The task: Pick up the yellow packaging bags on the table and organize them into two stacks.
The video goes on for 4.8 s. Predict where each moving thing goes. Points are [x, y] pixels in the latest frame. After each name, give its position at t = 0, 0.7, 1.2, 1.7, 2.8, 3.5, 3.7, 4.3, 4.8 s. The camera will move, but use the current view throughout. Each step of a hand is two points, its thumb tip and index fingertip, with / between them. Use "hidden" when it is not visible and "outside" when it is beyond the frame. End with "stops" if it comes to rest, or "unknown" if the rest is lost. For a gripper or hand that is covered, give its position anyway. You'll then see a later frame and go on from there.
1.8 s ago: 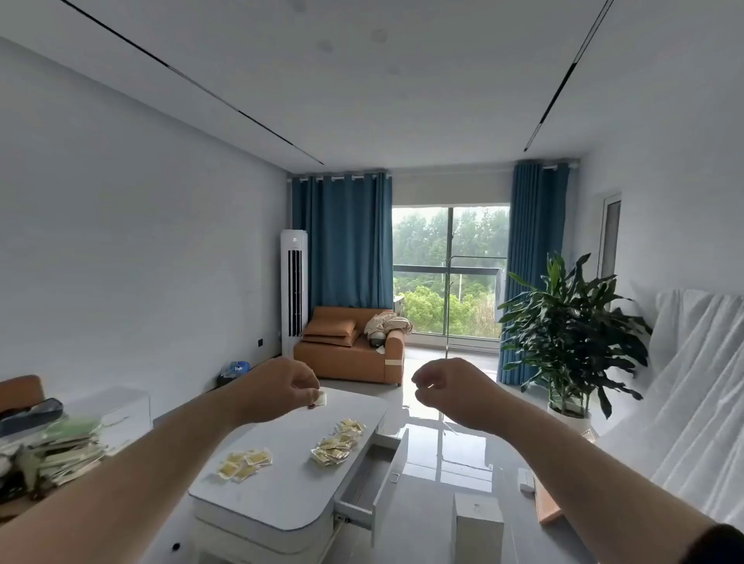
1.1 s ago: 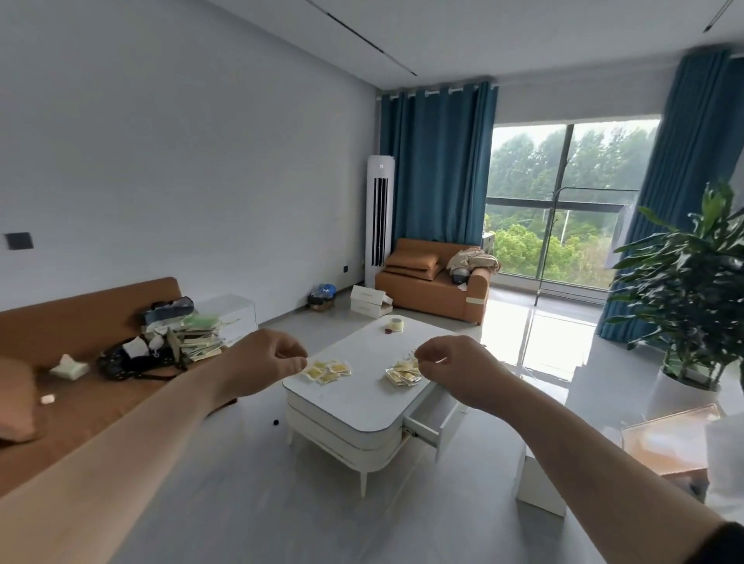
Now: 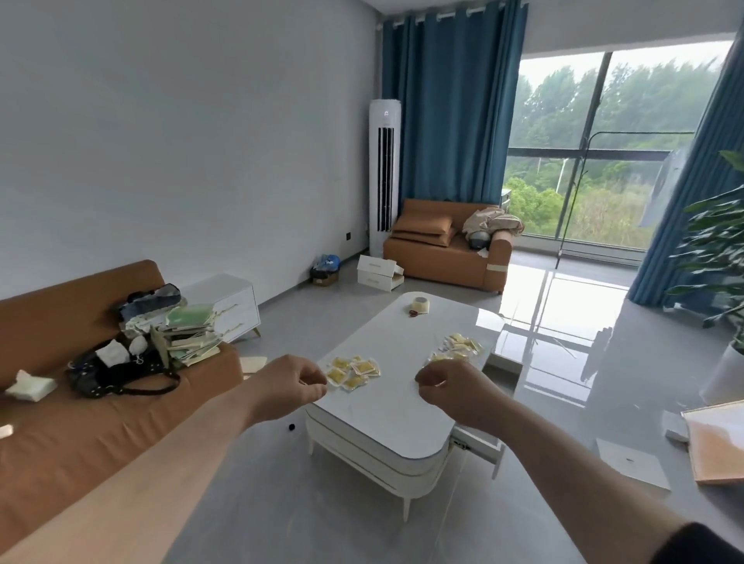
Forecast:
stack of yellow packets: [342, 364] [342, 364] [342, 364] [342, 364] [342, 364] [343, 362] [342, 361] [337, 362] [335, 378]
left hand: [328, 387]/[330, 384] [323, 314]/[323, 314] [310, 276]/[312, 279] [331, 285]/[333, 288] [341, 357]/[346, 352] [342, 363]/[342, 354] [340, 361]/[340, 355] [334, 361]/[333, 355] [327, 375]/[336, 371]
right hand: [420, 386]/[414, 379] [384, 315]/[380, 314] [354, 281]/[354, 281] [365, 289]/[366, 291] [363, 359]/[357, 355] [362, 368]/[366, 364] [363, 369]/[370, 365] [372, 366]/[375, 367] [368, 362]/[370, 361]

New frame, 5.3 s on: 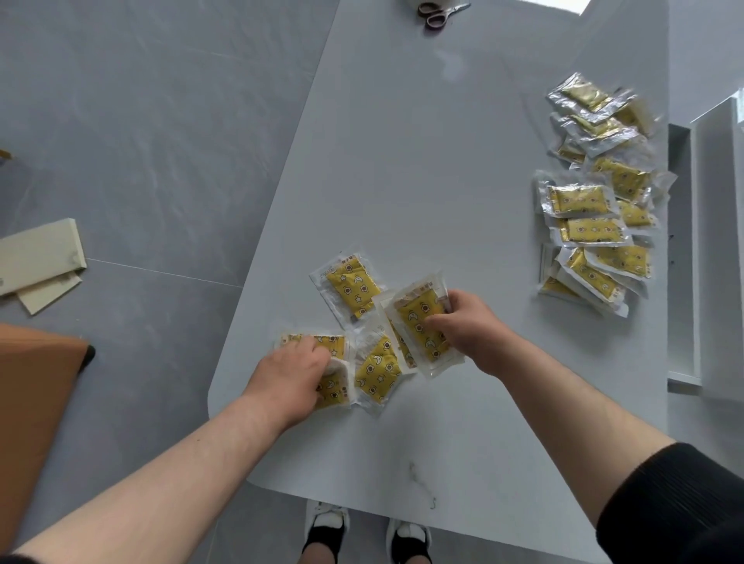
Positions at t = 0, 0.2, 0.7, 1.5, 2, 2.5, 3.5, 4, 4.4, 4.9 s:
stack of yellow packets: [324, 384] [313, 382] [370, 249] hidden hidden hidden hidden hidden hidden hidden
stack of yellow packets: [423, 323] [426, 321] [704, 287] hidden hidden hidden hidden hidden hidden outside
left hand: [316, 385]/[318, 367] [324, 367]/[309, 352] [361, 252]/[364, 230] unknown
right hand: [424, 322]/[419, 310] [428, 319]/[425, 312] [706, 280]/[684, 258] unknown

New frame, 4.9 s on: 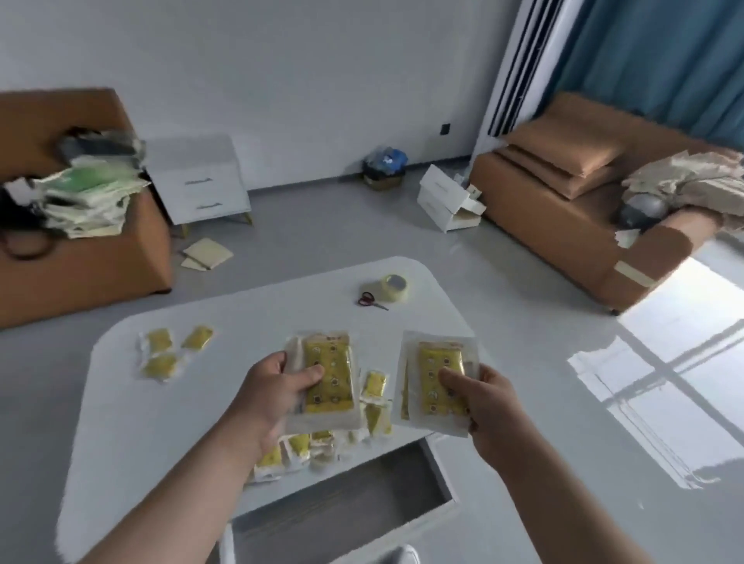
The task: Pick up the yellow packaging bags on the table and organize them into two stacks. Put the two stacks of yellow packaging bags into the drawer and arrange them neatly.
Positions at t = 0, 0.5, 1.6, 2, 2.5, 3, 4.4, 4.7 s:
stack of yellow packets: [325, 377] [258, 467] [270, 498] [260, 506] outside [265, 545] [256, 545] [256, 544]
stack of yellow packets: [441, 380] [374, 415] [310, 470] [308, 472] [306, 538] [308, 529] [285, 527] [284, 526]
left hand: [323, 368]/[317, 358] [254, 462]/[249, 452] [269, 499]/[265, 486] [262, 509]/[256, 495] outside/[254, 562] [265, 541]/[239, 537] [264, 561]/[261, 518] outside/[258, 523]
right hand: [437, 374]/[440, 372] [371, 414]/[370, 408] [307, 467]/[303, 463] [303, 470]/[304, 463] [303, 537]/[301, 530] [306, 527]/[308, 518] [299, 541]/[290, 513] [297, 555]/[285, 528]

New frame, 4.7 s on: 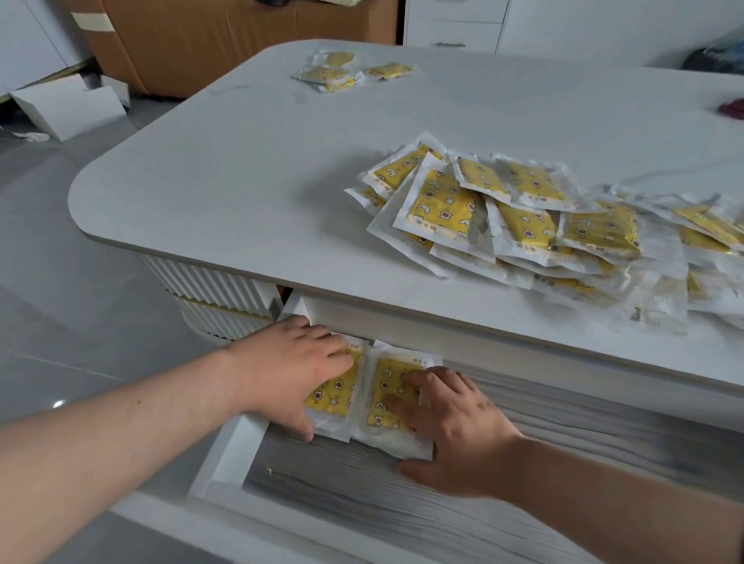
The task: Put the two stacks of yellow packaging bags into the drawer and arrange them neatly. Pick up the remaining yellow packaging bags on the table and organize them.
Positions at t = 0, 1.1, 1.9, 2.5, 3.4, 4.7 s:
stack of yellow packets: [334, 387] [332, 381] [308, 425] hidden hidden hidden
left hand: [323, 434]/[354, 356] [335, 399]/[332, 373] [347, 379]/[364, 344] [488, 514]/[515, 511] unknown
right hand: [396, 470]/[392, 404] [388, 405]/[394, 378] [461, 455]/[442, 427] outside unknown

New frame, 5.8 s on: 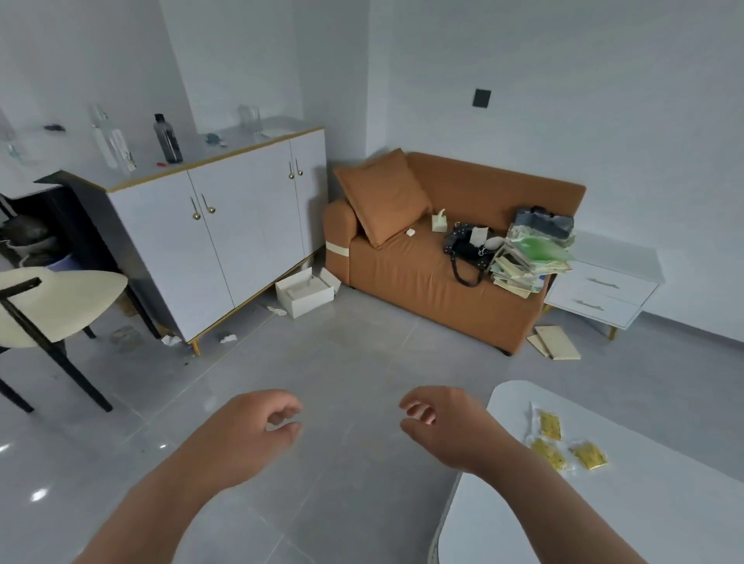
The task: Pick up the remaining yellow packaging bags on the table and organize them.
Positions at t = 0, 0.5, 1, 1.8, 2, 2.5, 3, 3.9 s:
left hand: [299, 428]/[306, 418] [338, 286]/[343, 275] [423, 248]/[429, 239] [591, 261]/[598, 257] [620, 289]/[627, 295] [583, 387]/[584, 395] [549, 427]/[568, 435] [579, 442]/[588, 445]
right hand: [403, 418]/[397, 408] [409, 307]/[409, 304] [479, 274]/[482, 274] [629, 307]/[633, 311] [636, 332]/[641, 341] [581, 410]/[582, 416] [557, 445]/[573, 461] [536, 454]/[554, 468]

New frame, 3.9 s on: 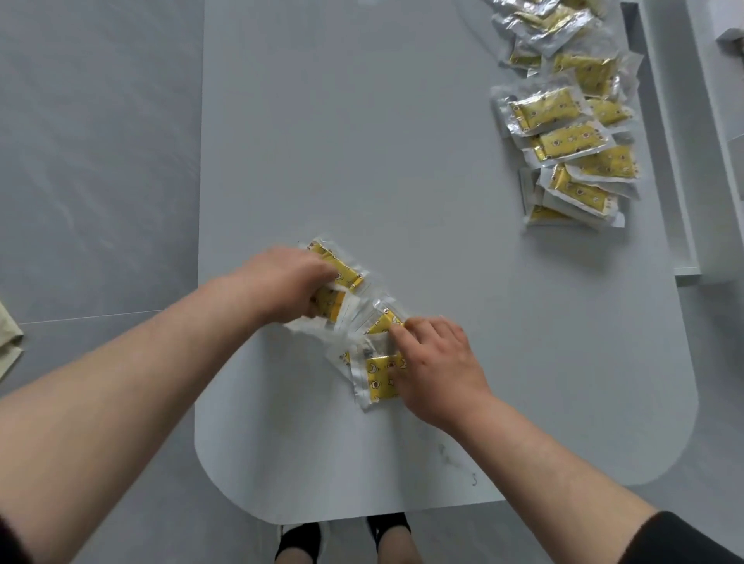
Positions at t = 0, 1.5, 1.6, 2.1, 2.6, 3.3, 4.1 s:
stack of yellow packets: [331, 283] [249, 360] [237, 368] hidden hidden hidden hidden
stack of yellow packets: [385, 364] [401, 358] [406, 366] hidden hidden hidden hidden
left hand: [316, 306]/[319, 290] [250, 356]/[257, 339] [240, 360]/[246, 343] unknown
right hand: [399, 379]/[398, 337] [391, 352]/[388, 343] [403, 360]/[392, 345] unknown

